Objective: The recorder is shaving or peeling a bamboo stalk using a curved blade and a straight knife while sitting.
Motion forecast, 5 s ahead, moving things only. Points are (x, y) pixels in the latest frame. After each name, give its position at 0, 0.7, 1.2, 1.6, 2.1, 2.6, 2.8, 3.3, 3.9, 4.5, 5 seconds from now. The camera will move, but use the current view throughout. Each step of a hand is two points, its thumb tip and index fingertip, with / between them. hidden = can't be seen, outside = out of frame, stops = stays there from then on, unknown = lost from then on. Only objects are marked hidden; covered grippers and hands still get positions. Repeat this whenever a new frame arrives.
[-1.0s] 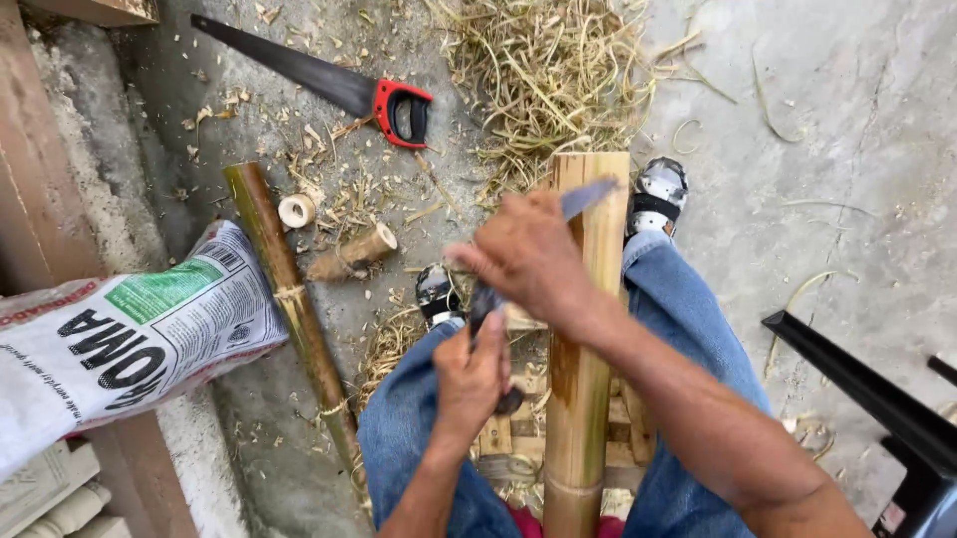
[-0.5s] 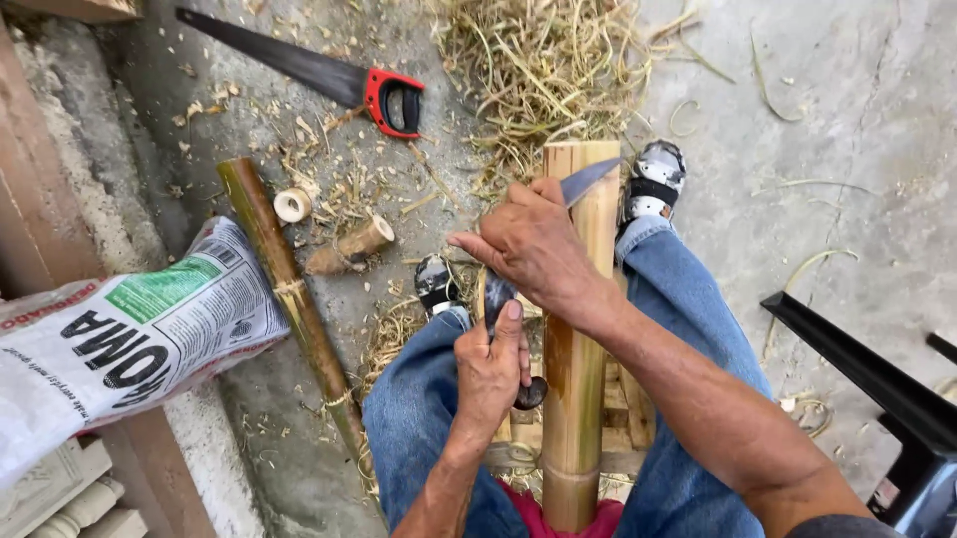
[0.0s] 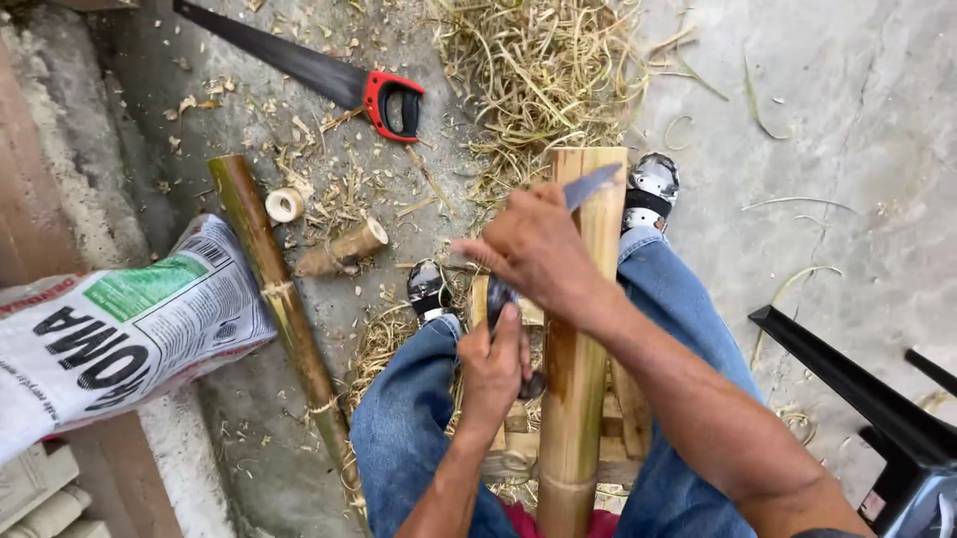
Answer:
curved machete blade with dark handle: (501, 285) (492, 292) (484, 316) (492, 285) (498, 277) (481, 301) (491, 261) (466, 294) (474, 287) (494, 251) (500, 243)
left hand: (511, 311)/(522, 348) (498, 318)/(509, 355) (492, 335)/(502, 372) (506, 298)/(516, 333) (510, 296)/(521, 331) (483, 333)/(496, 367) (489, 302)/(495, 336) (460, 321)/(463, 361) (471, 314)/(468, 358) (483, 292)/(481, 331) (497, 281)/(500, 316)
right hand: (456, 259)/(506, 262) (446, 269)/(492, 270) (446, 307)/(489, 297) (449, 259)/(497, 254) (453, 250)/(507, 247) (452, 281)/(492, 276) (469, 231)/(519, 232) (459, 264)/(499, 256) (470, 251)/(509, 245) (483, 204)/(517, 214) (486, 200)/(522, 211)

